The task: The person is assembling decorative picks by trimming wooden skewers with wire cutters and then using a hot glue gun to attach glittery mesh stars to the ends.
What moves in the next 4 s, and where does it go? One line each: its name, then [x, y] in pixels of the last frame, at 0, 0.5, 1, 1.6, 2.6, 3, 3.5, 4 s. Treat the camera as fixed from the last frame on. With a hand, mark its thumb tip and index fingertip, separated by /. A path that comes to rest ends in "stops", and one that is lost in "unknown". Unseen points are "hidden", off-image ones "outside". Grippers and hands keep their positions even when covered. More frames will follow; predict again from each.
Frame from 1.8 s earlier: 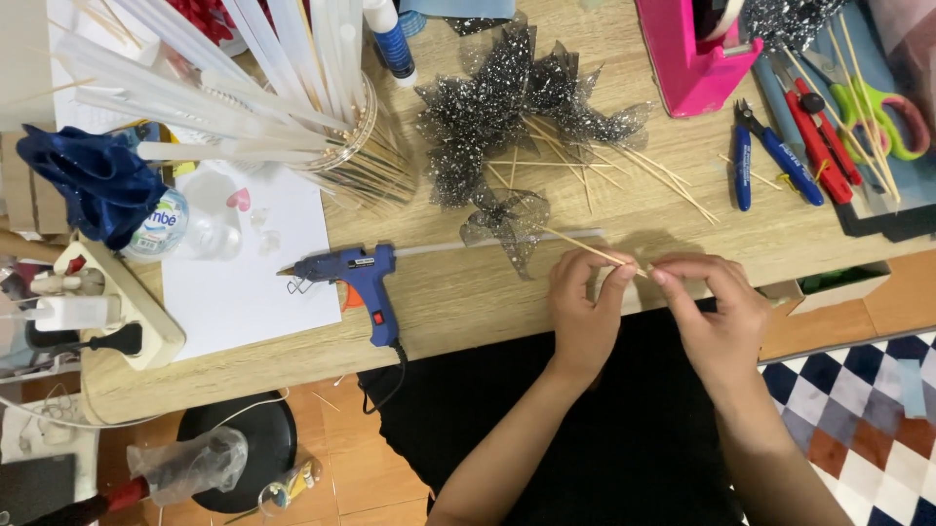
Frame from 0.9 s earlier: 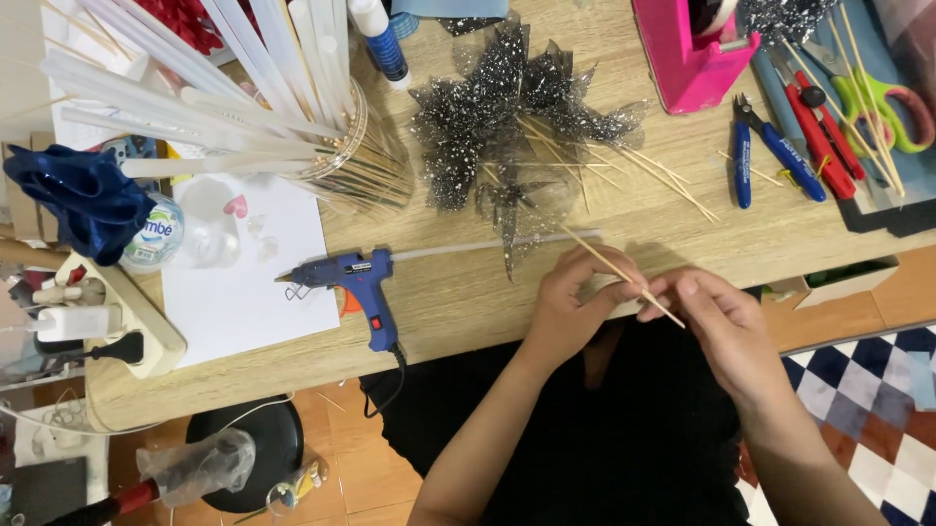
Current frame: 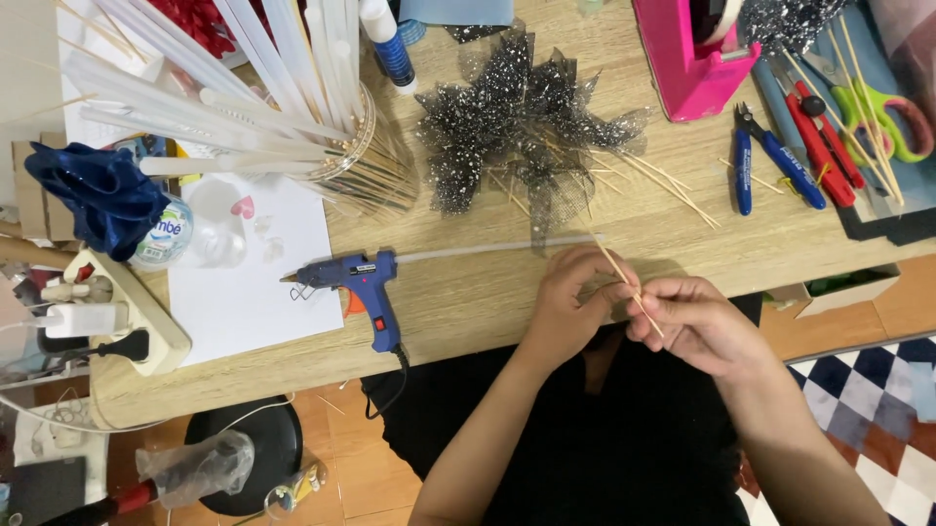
wooden skewer with glittery black mesh star: [576, 205] [613, 173] [600, 171] [618, 176] [775, 113] [900, 0] [833, 50] [844, 43]
left hand: [635, 286]/[634, 281] [638, 268]/[639, 258] [638, 250]/[631, 273] [641, 248]/[634, 258] [670, 255]/[650, 178] [563, 240]/[563, 227] [538, 241]/[538, 226] [509, 241]/[508, 221]
right hand: [647, 299]/[639, 309] [653, 281]/[639, 282] [635, 278]/[626, 278] [632, 295]/[620, 301] [725, 259]/[714, 238] [922, 139]/[931, 131] [893, 127]/[904, 139] [672, 181]/[679, 174]

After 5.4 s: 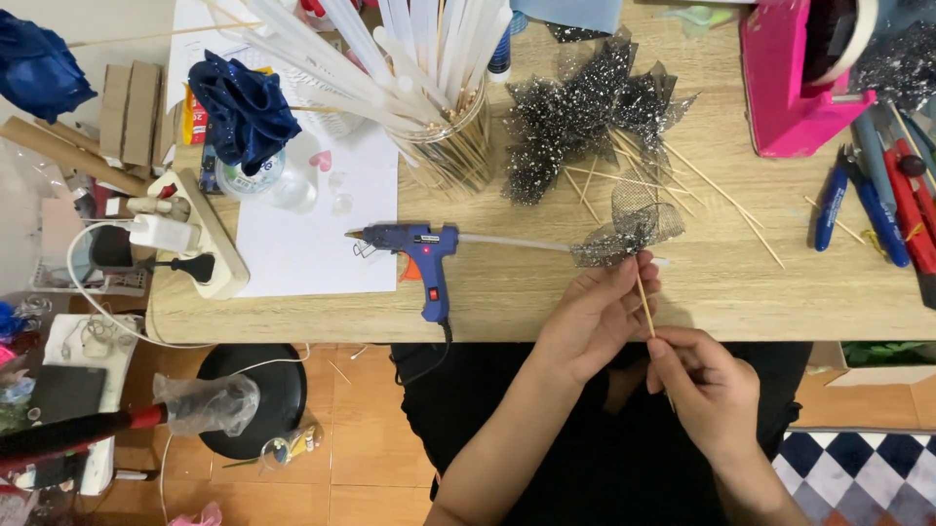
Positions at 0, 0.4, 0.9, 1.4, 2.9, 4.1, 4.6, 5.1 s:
wooden skewer with glittery black mesh star: [636, 263] [662, 243] [591, 254] [507, 273] [568, 233] [258, 333] [223, 352] [200, 360]
blue hot glue gun: [421, 248] [421, 248] [421, 248] [421, 248] [421, 248] [421, 248] [419, 236] [591, 236]
short wooden skewer piece: [837, 221] [837, 221] [837, 221] hidden [623, 329] [644, 256] stops
left hand: [629, 269]/[645, 262] [666, 302]/[664, 284] [604, 306]/[606, 299] [553, 325]/[554, 304] [600, 287]/[600, 268] [372, 324]/[370, 315] [393, 329]/[395, 323] [347, 330]/[344, 316]
right hand: [653, 350]/[650, 336] [659, 314]/[664, 297] [609, 338]/[605, 329] [805, 222]/[810, 209] [616, 325]/[620, 300] [475, 327]/[476, 290] [422, 296]/[427, 271] [586, 300]/[564, 245]

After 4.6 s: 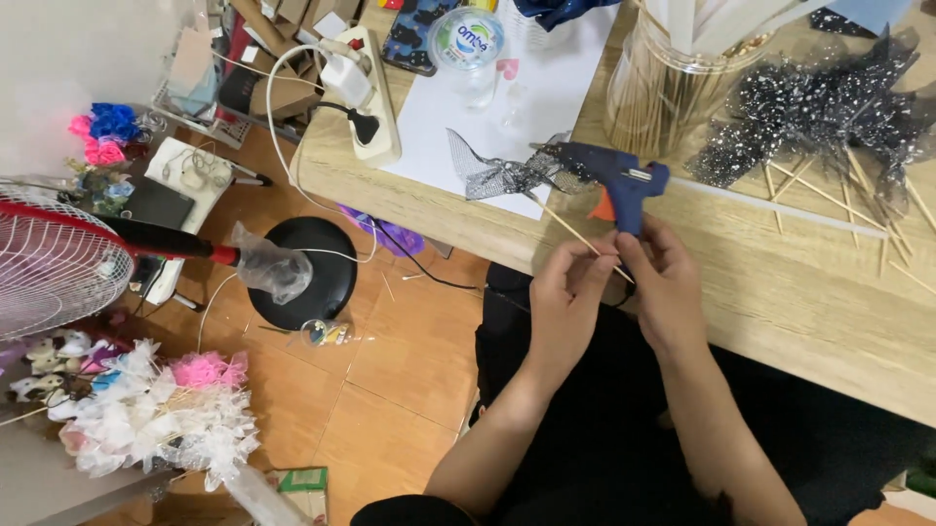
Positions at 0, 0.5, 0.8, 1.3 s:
wooden skewer with glittery black mesh star: [538, 203] [496, 206] [611, 193] [644, 222]
blue hot glue gun: [620, 178] [874, 236] outside [926, 370]
left hand: [617, 255]/[617, 250] [576, 238]/[572, 223] [685, 251]/[669, 222] [725, 265]/[730, 257]
right hand: [624, 236]/[631, 214] [910, 297]/[851, 235] outside outside/[904, 349]

